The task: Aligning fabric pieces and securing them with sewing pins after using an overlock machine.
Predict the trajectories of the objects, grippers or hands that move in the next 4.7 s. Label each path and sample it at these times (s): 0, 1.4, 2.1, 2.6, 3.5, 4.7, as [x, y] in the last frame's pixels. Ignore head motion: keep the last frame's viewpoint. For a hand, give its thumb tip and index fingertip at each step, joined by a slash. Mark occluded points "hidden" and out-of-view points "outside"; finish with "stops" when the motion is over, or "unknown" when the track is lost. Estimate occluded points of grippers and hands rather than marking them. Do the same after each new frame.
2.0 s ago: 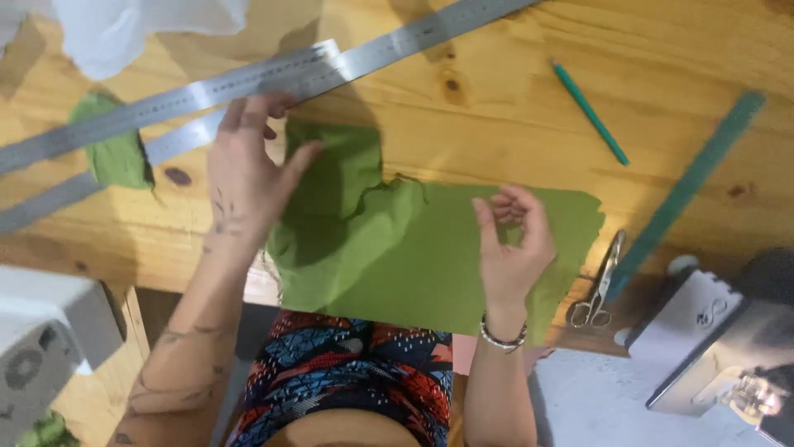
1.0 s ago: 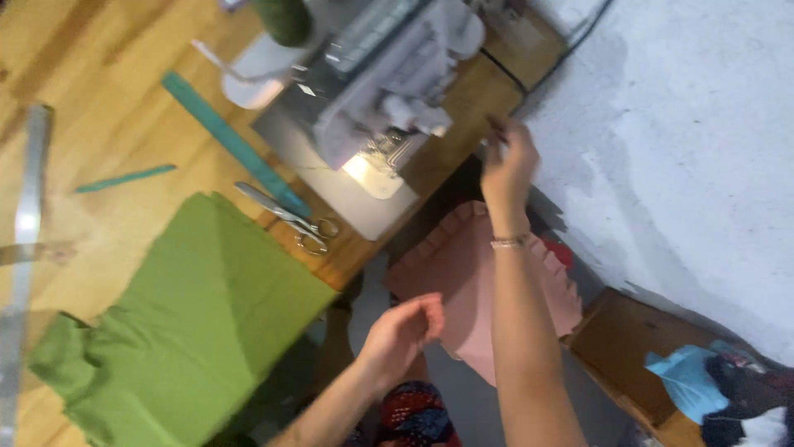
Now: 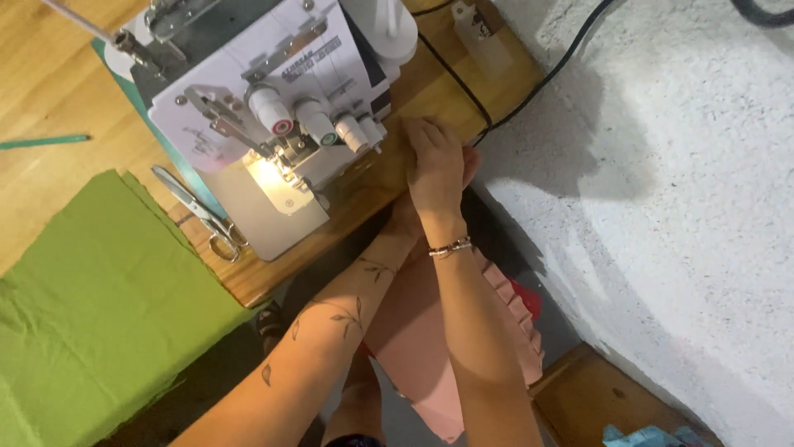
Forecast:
large green fabric garment: [99, 317] [99, 317] [99, 317] [99, 317] [99, 317] [69, 342]
bunch of sewing pins: hidden hidden [296, 319] [7, 248] outside outside
left hand: [417, 204]/[413, 207] [406, 206]/[402, 193] [303, 288]/[341, 287] outside/[25, 204] outside outside
right hand: [422, 129]/[416, 101] [335, 223]/[332, 207] [420, 237]/[440, 260] [37, 368]/[68, 359] outside outside

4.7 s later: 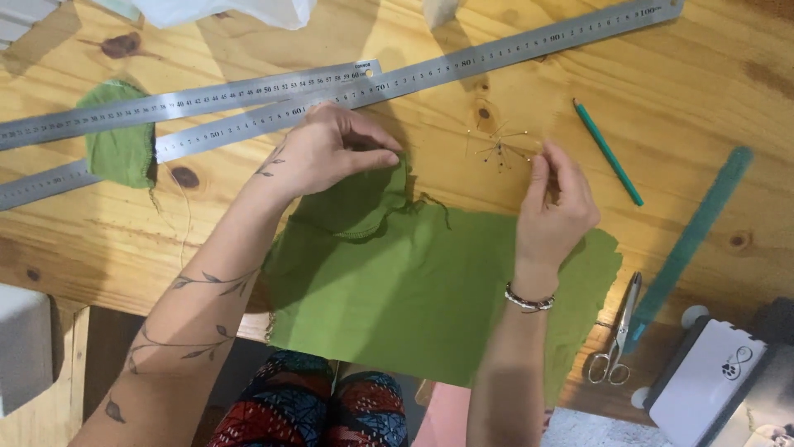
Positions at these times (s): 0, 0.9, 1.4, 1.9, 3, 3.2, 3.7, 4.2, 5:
large green fabric garment: [422, 286] [389, 287] [386, 287] [389, 288] [412, 297] stops
ball-head sewing pin: [526, 156] [387, 165] [383, 155] hidden [354, 217] stops
left hand: [392, 159]/[396, 151] [384, 157]/[384, 151] [387, 156]/[389, 148] [390, 157]/[395, 137] [379, 266]/[382, 190] [359, 234]/[379, 219] [382, 234]/[390, 223] [381, 242]/[390, 224] [384, 239]/[396, 225]
right hand: [540, 154]/[546, 145] [399, 174]/[403, 168] [403, 165]/[407, 162] [401, 164]/[405, 158] [393, 224]/[402, 216] [395, 223]/[403, 220] [404, 227]/[404, 234] stops

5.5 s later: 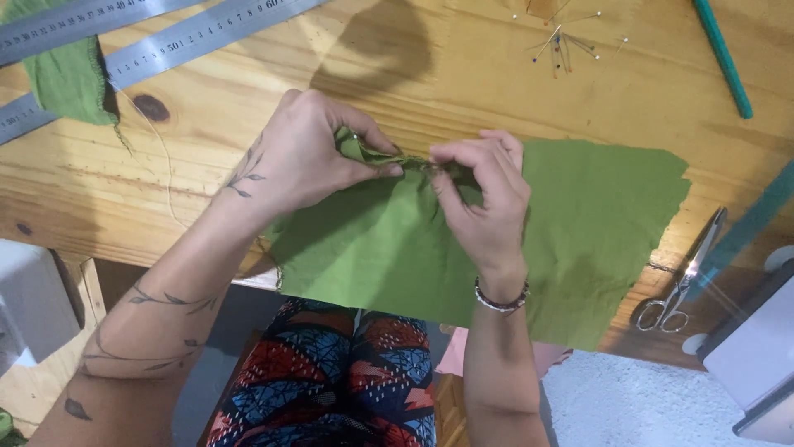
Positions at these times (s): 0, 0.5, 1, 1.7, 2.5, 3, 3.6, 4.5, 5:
large green fabric garment: [437, 242] [435, 243] [427, 242] [436, 237] [452, 232] [449, 233] [428, 233] [422, 238] [430, 235]
ball-head sewing pin: [620, 45] [620, 45] [620, 45] [620, 45] [620, 45] [598, 80] [421, 172] [411, 166] [420, 158]
left hand: [390, 169]/[392, 148] [394, 176]/[376, 194] [382, 171]/[387, 179] [409, 188]/[409, 174] [413, 189]/[410, 173] [408, 184]/[402, 167] [416, 182]/[409, 158] [414, 171]/[404, 153] [418, 182]/[416, 159]
right hand: [429, 163]/[432, 152] [426, 177]/[413, 167] [407, 182]/[427, 180] [421, 174]/[433, 160] [612, 59]/[627, 64] [590, 93]/[599, 93] [431, 171]/[436, 176] [411, 173]/[406, 177] [437, 159]/[436, 157]

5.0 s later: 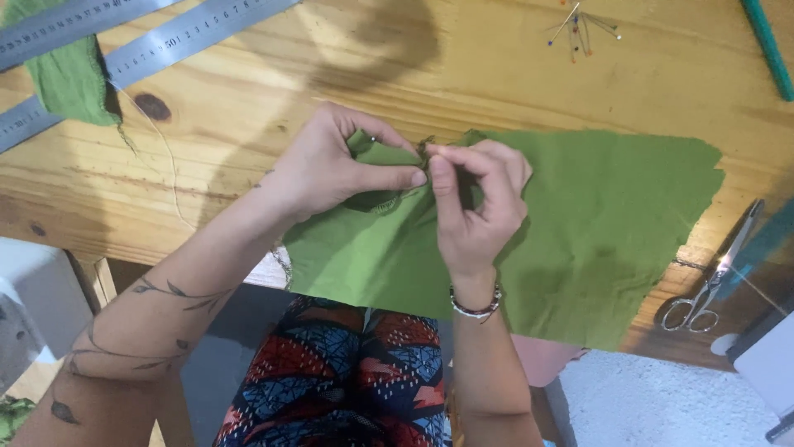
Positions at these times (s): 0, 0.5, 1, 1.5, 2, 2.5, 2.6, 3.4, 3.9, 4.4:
large green fabric garment: [434, 233] [438, 237] [443, 242] [440, 235] [452, 227] [413, 225] [416, 226] [484, 226] [483, 232] [484, 239]
ball-head sewing pin: [424, 153] [428, 171] [425, 176] [397, 149] stops
left hand: [422, 178]/[419, 154] [415, 204]/[421, 164] [423, 208]/[430, 164] [381, 123]/[393, 64] [384, 57]/[378, 24] [384, 139]/[385, 89] [382, 150]/[387, 81] [473, 186]/[494, 132] [427, 235]/[414, 167] [422, 231]/[413, 163]
right hand: [440, 154]/[440, 152] [437, 167]/[441, 167] [432, 179]/[434, 177] [433, 173]/[467, 121] [363, 205]/[357, 168] [409, 194]/[414, 169] [425, 193]/[433, 170] [750, 163]/[782, 161] [648, 307]/[654, 316] [742, 240]/[764, 240]

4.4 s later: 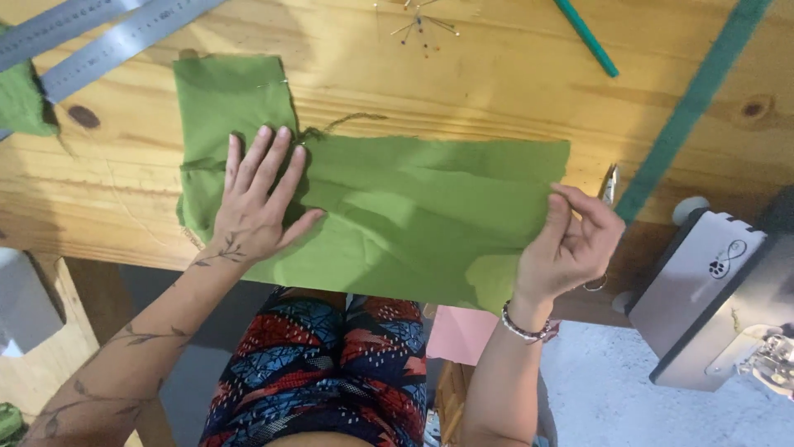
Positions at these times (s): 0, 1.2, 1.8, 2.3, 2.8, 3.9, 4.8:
large green fabric garment: [372, 211] [366, 205] [367, 206] [367, 206] [367, 206] [405, 205] [392, 211]
left hand: [327, 209]/[309, 151] [328, 207]/[303, 145] [330, 208]/[305, 145] [361, 236]/[341, 175] [542, 192]/[557, 183] [605, 159]/[595, 163] unknown
right hand: [568, 195]/[582, 193] [556, 147]/[581, 148] [560, 141]/[603, 139] [614, 201]/[615, 191] [559, 271]/[572, 271] [561, 268]/[570, 273] [567, 323]/[567, 318]

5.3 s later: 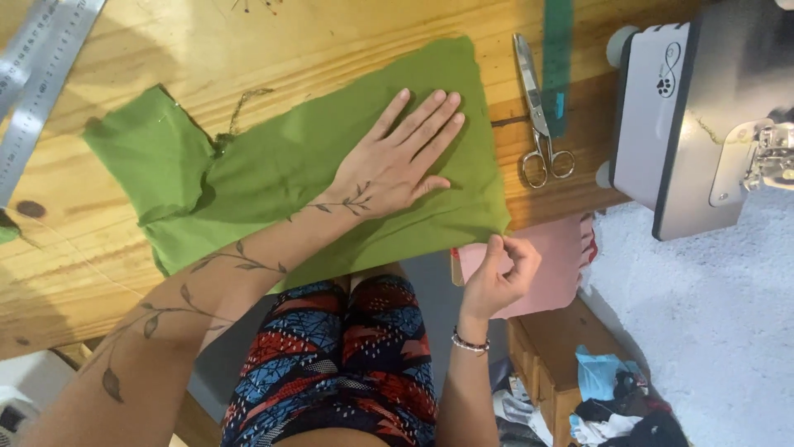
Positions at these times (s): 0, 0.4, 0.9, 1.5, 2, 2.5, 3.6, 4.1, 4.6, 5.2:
large green fabric garment: [310, 180] [290, 174] [278, 173] [286, 178] [292, 178] [295, 182] [283, 177] stops
left hand: [456, 183]/[466, 115] [428, 163]/[434, 124] [316, 201]/[298, 163] [279, 211]/[256, 168] [277, 211]/[256, 167] [278, 213]/[259, 169] [363, 183]/[360, 169] [461, 118]/[447, 69] [472, 120]/[442, 60] [466, 136]/[447, 63]
right hand: [495, 231]/[503, 238] [461, 102]/[481, 93] [438, 43]/[449, 41] [459, 66]/[468, 64] [450, 49]/[462, 32] [456, 41]/[460, 31] outside [475, 10]/[472, 19] [481, 8]/[469, 13] [470, 22]/[459, 29]

